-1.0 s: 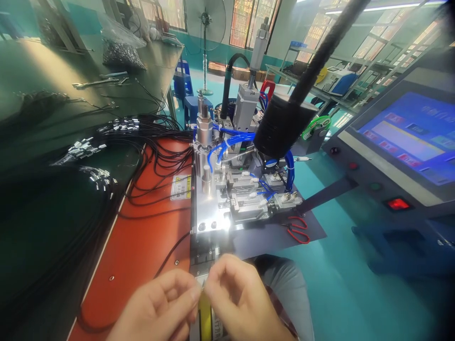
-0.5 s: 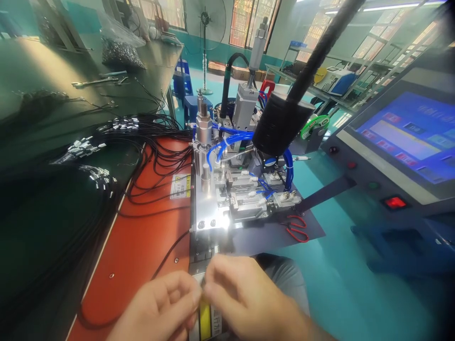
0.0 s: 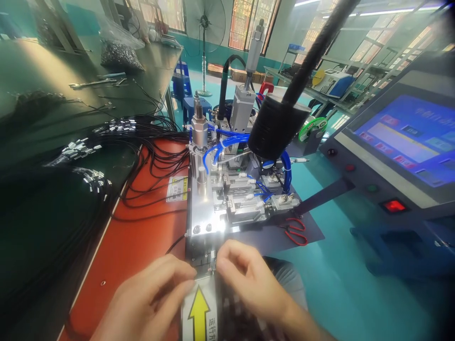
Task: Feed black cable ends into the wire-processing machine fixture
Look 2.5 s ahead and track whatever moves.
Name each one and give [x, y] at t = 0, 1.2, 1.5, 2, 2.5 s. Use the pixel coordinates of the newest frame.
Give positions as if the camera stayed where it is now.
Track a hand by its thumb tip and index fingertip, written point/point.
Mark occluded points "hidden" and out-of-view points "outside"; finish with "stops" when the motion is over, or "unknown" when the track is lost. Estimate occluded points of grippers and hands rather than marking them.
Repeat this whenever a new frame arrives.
black cable with stripped wire end: [205, 272] [212, 256] stops
left hand: [192, 280]/[190, 283] [184, 280]/[204, 256] [188, 289]/[202, 258] [185, 283]/[203, 258] [185, 280]/[207, 257]
right hand: [218, 262]/[224, 274] [220, 249]/[223, 261] stops

